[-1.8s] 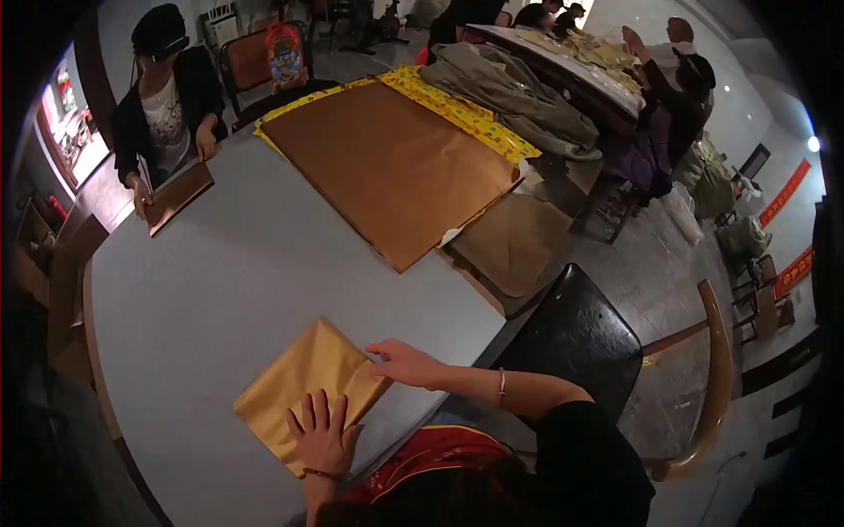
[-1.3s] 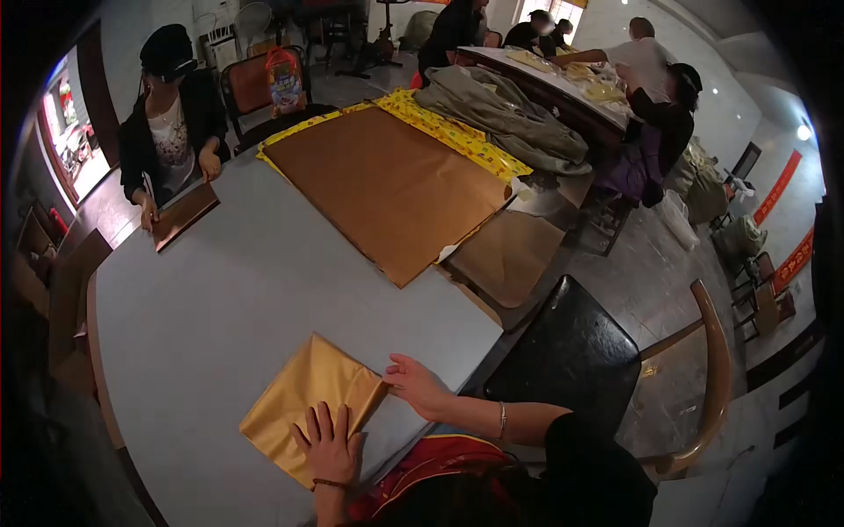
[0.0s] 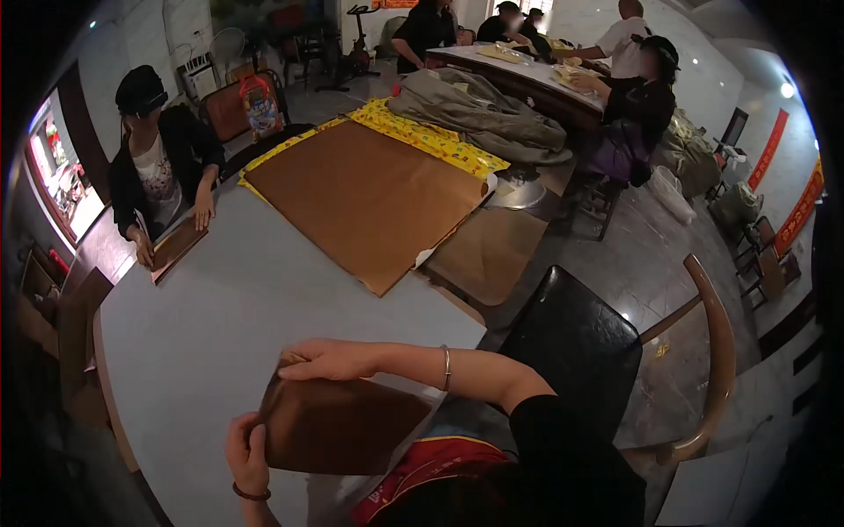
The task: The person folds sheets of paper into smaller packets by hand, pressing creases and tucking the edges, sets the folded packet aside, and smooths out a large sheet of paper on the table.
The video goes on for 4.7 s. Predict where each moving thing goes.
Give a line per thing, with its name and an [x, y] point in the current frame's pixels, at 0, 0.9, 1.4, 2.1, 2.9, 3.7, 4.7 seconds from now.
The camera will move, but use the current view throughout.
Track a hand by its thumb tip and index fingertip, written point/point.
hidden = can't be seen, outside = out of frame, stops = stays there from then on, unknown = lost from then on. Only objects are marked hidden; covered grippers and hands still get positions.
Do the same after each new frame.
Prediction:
folded gold paper: [339, 422] [346, 430] [355, 435] [354, 435] [350, 439] [347, 416] [327, 408]
left hand: [258, 427]/[255, 417] [272, 441]/[279, 447] [285, 459]/[287, 476] [272, 456]/[284, 469] [276, 463]/[281, 467] [296, 469]/[298, 471] [289, 461]/[294, 461]
right hand: [282, 374]/[288, 381] [279, 391]/[278, 387] [298, 402]/[299, 394] [298, 397]/[302, 389] [292, 398]/[296, 394] [266, 398]/[262, 392] [412, 363]/[408, 350]

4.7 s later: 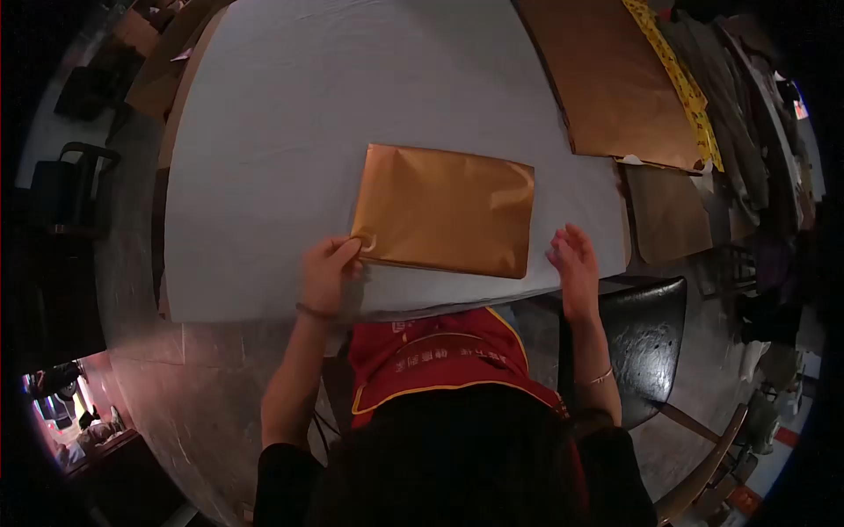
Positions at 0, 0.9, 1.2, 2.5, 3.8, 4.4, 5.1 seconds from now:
folded gold paper: [444, 211] [447, 212] [446, 211] [438, 216] [426, 214] stops
left hand: [354, 238]/[357, 240] [360, 240]/[364, 247] [362, 240]/[366, 248] [365, 263]/[365, 263] [356, 265]/[355, 257] [356, 260]/[360, 266] [355, 262]/[356, 255]
right hand: [564, 242]/[565, 226] [415, 272]/[410, 242] [417, 269]/[411, 239] [429, 210]/[430, 169] [378, 209]/[385, 163] [373, 204]/[369, 166] [373, 205]/[364, 170]

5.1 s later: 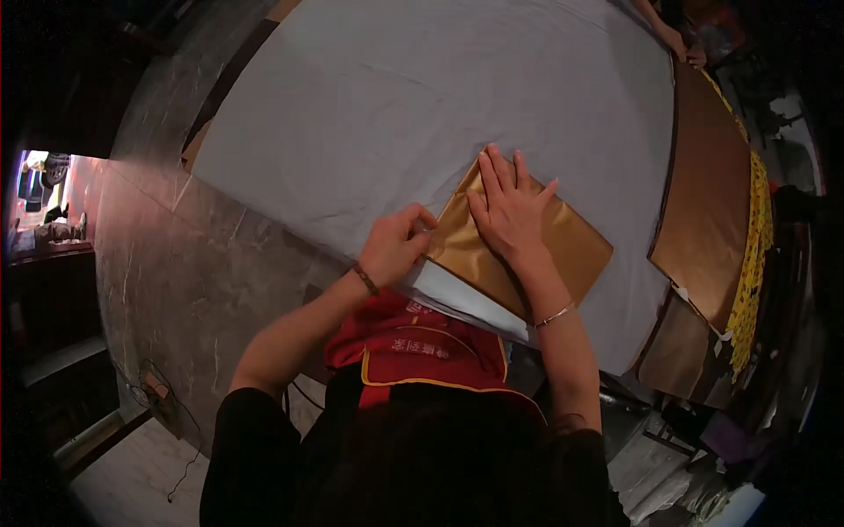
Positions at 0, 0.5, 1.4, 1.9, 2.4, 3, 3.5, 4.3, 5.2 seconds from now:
folded gold paper: [517, 236] [516, 236] [527, 247] [530, 251] [530, 255] [527, 253] [527, 252] [522, 246] [521, 242]
left hand: [427, 233]/[430, 226] [426, 233]/[432, 229] [437, 231]/[438, 224] [495, 199]/[501, 161] [486, 200]/[498, 164] unknown
right hand: [475, 191]/[486, 155] [474, 192]/[481, 156] [464, 228]/[485, 189] [487, 224]/[502, 194] [478, 202]/[510, 172] [564, 249]/[598, 237] [524, 265]/[552, 234] [498, 285]/[531, 245] [487, 231]/[516, 190]

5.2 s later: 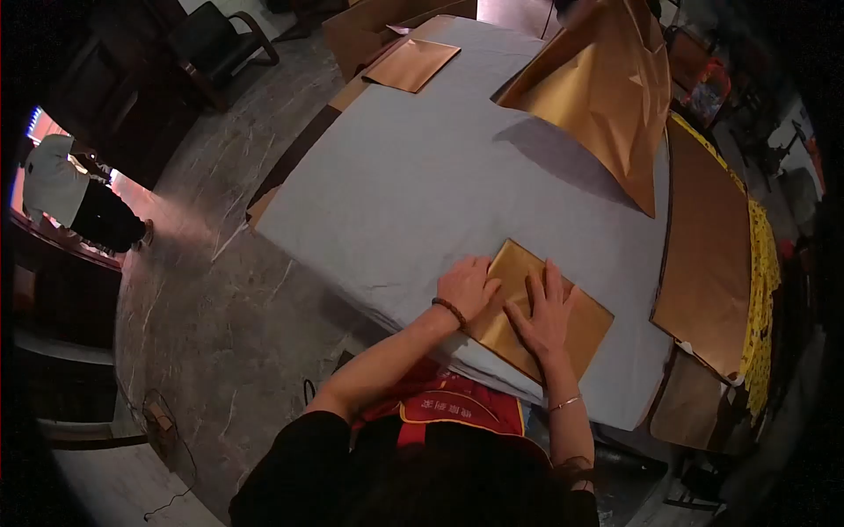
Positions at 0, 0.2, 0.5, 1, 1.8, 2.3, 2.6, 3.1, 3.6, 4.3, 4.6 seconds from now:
folded gold paper: [537, 311] [535, 312] [535, 316] [538, 309] [535, 303] [541, 303] [533, 314] [529, 313] [535, 314] [545, 328] [526, 333]
left hand: [496, 286]/[484, 259] [517, 252]/[503, 223] [527, 230]/[511, 234] [530, 239]/[517, 243] [481, 219]/[498, 222] [469, 285]/[465, 260] [469, 317]/[466, 283] [457, 305]/[466, 287] [459, 310]/[480, 292] [480, 253]/[494, 244] [479, 260]/[486, 244]
right hand: [509, 303]/[532, 269] [519, 305]/[540, 274] [528, 310]/[542, 287] [530, 310]/[547, 288] [613, 316]/[600, 299] [595, 338]/[607, 320] [580, 355]/[586, 339] [574, 363]/[574, 352] [592, 359]/[587, 351] [629, 349]/[630, 337] [600, 327]/[591, 321]

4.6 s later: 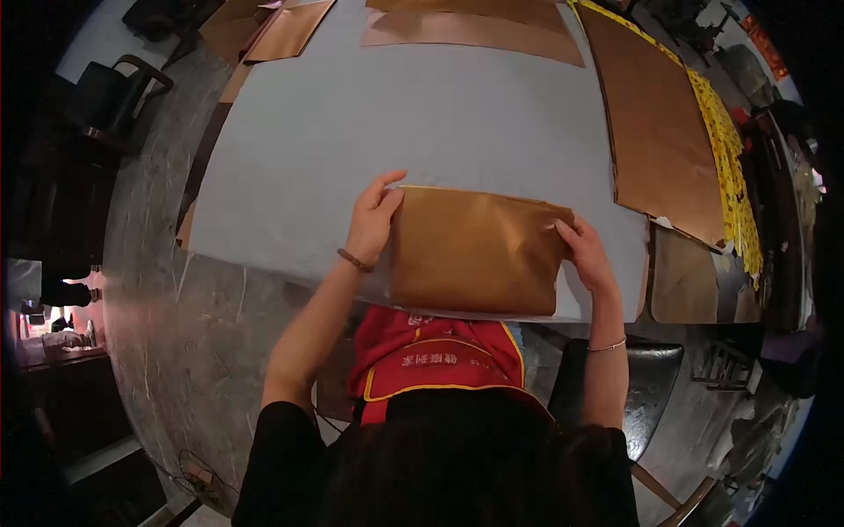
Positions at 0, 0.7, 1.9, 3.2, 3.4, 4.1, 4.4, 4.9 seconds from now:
left hand: [401, 190]/[404, 172] [410, 195]/[417, 179] [402, 184]/[394, 161] [397, 176]/[405, 165] [411, 177]/[416, 167] [413, 206]/[420, 214] [396, 225]/[397, 219] [454, 260]/[465, 216]
right hand: [559, 221]/[548, 218] [555, 225]/[553, 220] [549, 224]/[547, 219] [550, 226]/[544, 217] [522, 207]/[528, 191] [459, 166]/[458, 170] [467, 155]/[467, 160] [465, 157]/[465, 162]

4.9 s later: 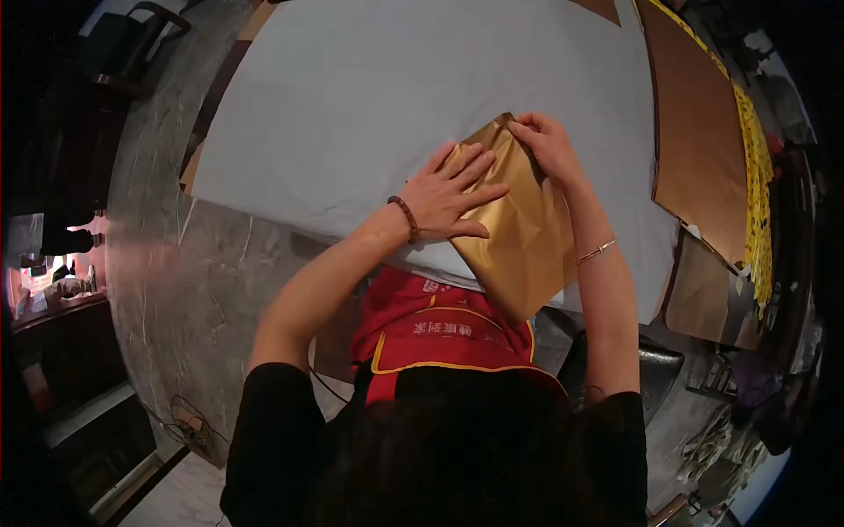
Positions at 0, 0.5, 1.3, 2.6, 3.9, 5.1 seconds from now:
folded gold paper: [508, 217] [506, 209] [499, 192] [507, 192] [545, 115] [510, 168]
left hand: [487, 232]/[505, 186] [474, 301]/[517, 270] [496, 302]/[535, 266] [494, 159]/[496, 113] [432, 50]/[443, 49] [402, 193]/[421, 189]
right hand: [512, 123]/[510, 128] [510, 120]/[507, 125] [496, 101]/[495, 105] [497, 99]/[497, 97] [647, 141]/[639, 130] [498, 216]/[496, 179]

